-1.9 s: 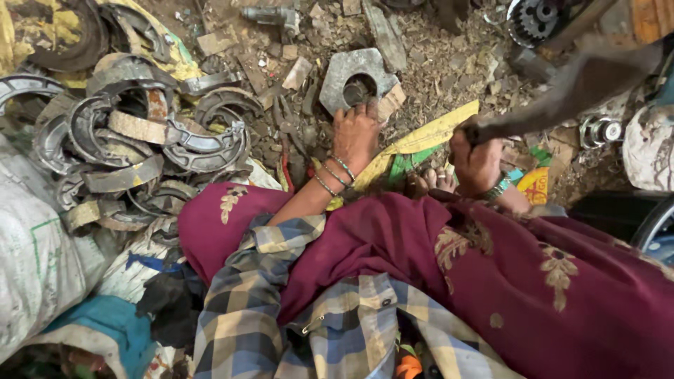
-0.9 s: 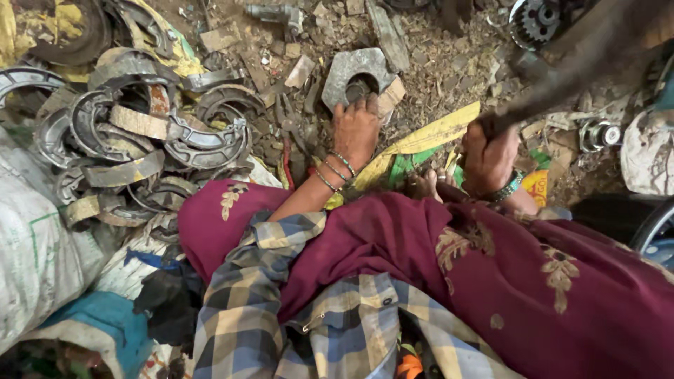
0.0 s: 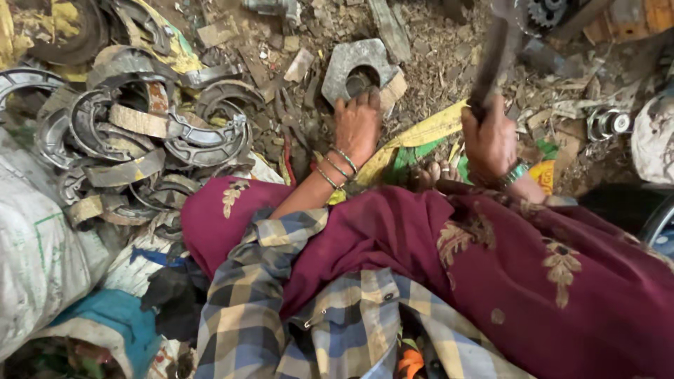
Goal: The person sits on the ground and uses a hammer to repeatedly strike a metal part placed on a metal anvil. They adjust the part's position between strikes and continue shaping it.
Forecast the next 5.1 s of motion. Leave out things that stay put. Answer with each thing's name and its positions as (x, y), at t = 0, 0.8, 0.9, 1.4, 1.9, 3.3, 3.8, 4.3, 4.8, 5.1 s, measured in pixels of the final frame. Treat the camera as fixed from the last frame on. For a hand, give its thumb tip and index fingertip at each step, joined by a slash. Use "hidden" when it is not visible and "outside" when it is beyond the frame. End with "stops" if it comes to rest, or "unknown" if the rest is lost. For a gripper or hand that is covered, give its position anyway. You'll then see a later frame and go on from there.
curved machete blade: (493, 58) (415, 61) (434, 72) (421, 84) (422, 84) (405, 89) (407, 94) (404, 96) (407, 92) (577, 118)
brake shoe with tan lining: (391, 92) (393, 90) (392, 91) (385, 96) (383, 92) (385, 105) (385, 106) (383, 110) (386, 106) (387, 102)
left hand: (375, 115)/(374, 92) (377, 110)/(376, 86) (380, 113)/(377, 89) (392, 111)/(374, 90) (381, 98)/(382, 92) (386, 118)/(363, 123) stops
right hand: (465, 116)/(478, 110) (439, 135)/(453, 126) (442, 137)/(455, 127) (434, 141)/(443, 137) (432, 141)/(443, 134) (436, 143)/(447, 137) (436, 148)/(448, 138) (438, 148)/(449, 141) (435, 145)/(447, 141) (470, 136)/(476, 131)

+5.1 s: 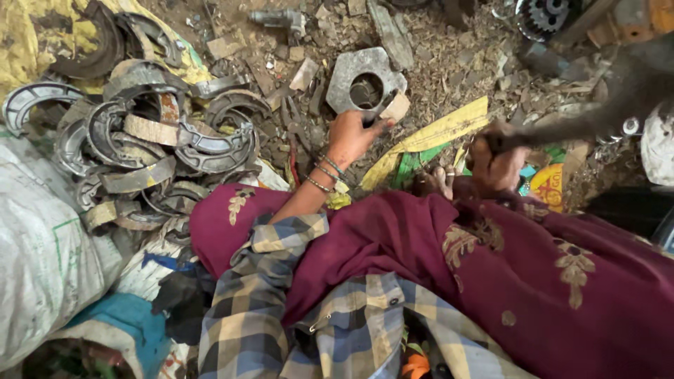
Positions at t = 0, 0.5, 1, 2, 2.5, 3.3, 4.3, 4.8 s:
curved machete blade: (584, 121) (593, 128) (576, 124) (590, 136) (538, 125) (427, 84) (449, 96) (476, 90)
brake shoe with tan lining: (392, 108) (391, 110) (392, 112) (390, 108) (391, 109) (389, 107) (390, 109) (358, 31)
left hand: (394, 123)/(371, 128) (393, 125)/(367, 129) (393, 125)/(370, 127) (391, 121)/(369, 125) (392, 121)/(369, 127) (389, 118)/(370, 122) (389, 119)/(368, 122) (362, 39)/(348, 44)
right hand: (476, 140)/(482, 135) (489, 136)/(497, 129) (467, 143)/(473, 142) (468, 139)/(480, 134) (457, 145)/(468, 139) (445, 150)/(459, 141) (444, 150)/(461, 138) (475, 132)/(489, 124)

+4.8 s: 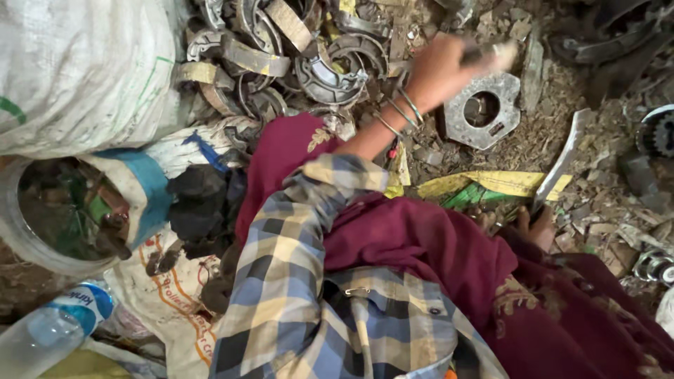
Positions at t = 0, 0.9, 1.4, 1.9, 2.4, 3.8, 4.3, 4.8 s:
bare grey brake shoe: hidden (578, 57) (578, 57) (578, 57) (560, 81) (475, 129) (481, 110) (490, 96)
left hand: (491, 64)/(470, 62) (468, 107)/(468, 75) (455, 124)/(458, 100) (445, 113)/(459, 95) (459, 119)/(464, 96) (467, 132)/(481, 103) (460, 134)/(496, 112) (455, 126)/(489, 107)
right hand: (519, 203)/(535, 204) (513, 215)/(530, 216) (580, 143)/(605, 121) (594, 59)/(648, 24) (559, 115)/(577, 79) (528, 213)/(527, 197) (615, 313)/(629, 267) (557, 327)/(556, 271)

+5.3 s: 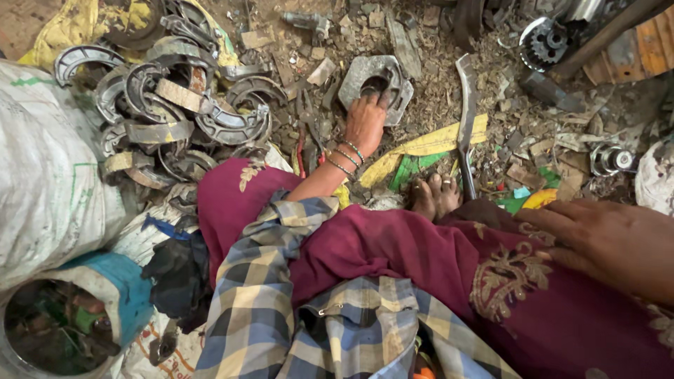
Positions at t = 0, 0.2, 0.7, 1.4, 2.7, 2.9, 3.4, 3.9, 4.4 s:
bare grey brake shoe: (395, 84) (394, 78) (392, 78) (394, 85) (400, 94) (401, 94) (403, 93) (402, 94) (398, 100)
left hand: (381, 111)/(387, 89) (382, 109)/(386, 85) (376, 105)/(378, 98) (382, 118)/(376, 103) (388, 132)/(384, 107) (385, 129)/(385, 108) (384, 128)/(384, 106) (388, 132)/(386, 107) (380, 130)/(380, 111)
right hand: (544, 260)/(523, 214) (543, 255)/(519, 209) (544, 249)/(520, 204) (556, 240)/(531, 193) (536, 223)/(513, 184) (538, 210)/(520, 175) (482, 167)/(485, 144) (464, 179)/(482, 158) (469, 181)/(480, 158)

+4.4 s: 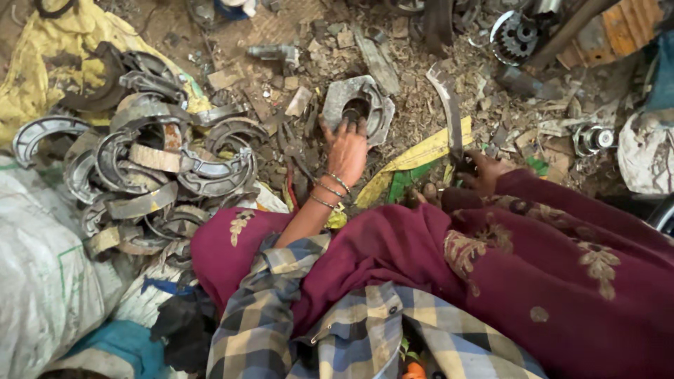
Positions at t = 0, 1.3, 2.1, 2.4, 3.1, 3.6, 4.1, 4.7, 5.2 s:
bare grey brake shoe: (377, 107) (376, 110) (370, 122) stops
blue-headed hammer with wooden handle: (535, 69) (515, 90) (444, 171) (435, 185) (339, 94) (321, 160) (341, 148) (337, 140) (343, 113)
left hand: (363, 138)/(360, 118) (361, 150)/(358, 124) (442, 200)/(434, 134) (443, 204)/(435, 161) (363, 82)/(317, 44) (356, 148)/(304, 123) (371, 145)/(324, 113) (370, 135)/(323, 102) (370, 113)/(334, 79)
right hand: (458, 173)/(466, 148) (527, 80)/(534, 75) (452, 188)/(441, 168) (451, 213)/(443, 189) (473, 180)/(470, 171) (477, 183)/(473, 175) (473, 185)/(467, 177) (469, 187)/(465, 178) (466, 187)/(462, 179)

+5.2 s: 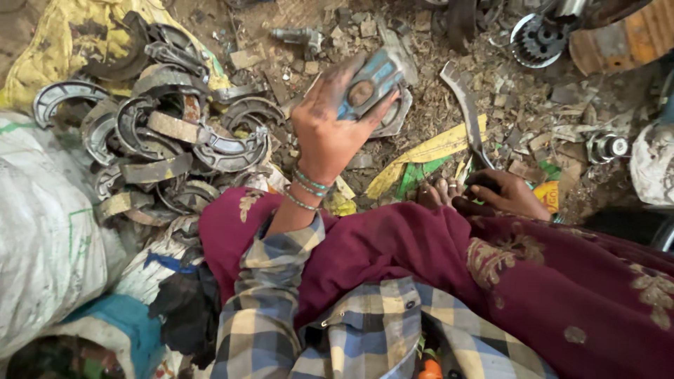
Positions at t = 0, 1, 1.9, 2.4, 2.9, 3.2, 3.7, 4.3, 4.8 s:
bare grey brake shoe: (394, 118) (394, 118) (394, 118) (394, 118) (392, 93) (396, 93) (398, 98) (399, 99) (404, 99)
blue-headed hammer with wooden handle: (369, 86) (367, 115) (416, 129) (436, 154) (449, 138) (446, 137) (441, 138) (528, 113) (594, 81)
left hand: (390, 98)/(358, 60) (401, 116)/(353, 75) (431, 145)/(418, 106) (403, 131)/(391, 109) (385, 142)/(376, 122) (380, 135)/(380, 123) (385, 142)/(385, 137) (384, 143)/(384, 142) (385, 147)/(383, 142)
right hand: (475, 190)/(471, 182) (475, 190)/(472, 185) (475, 190)/(496, 142) (457, 201)/(461, 184) (457, 187)/(453, 187) (463, 174)/(466, 189) (440, 172)/(444, 171) (474, 141)/(485, 120) (525, 126)/(546, 109)

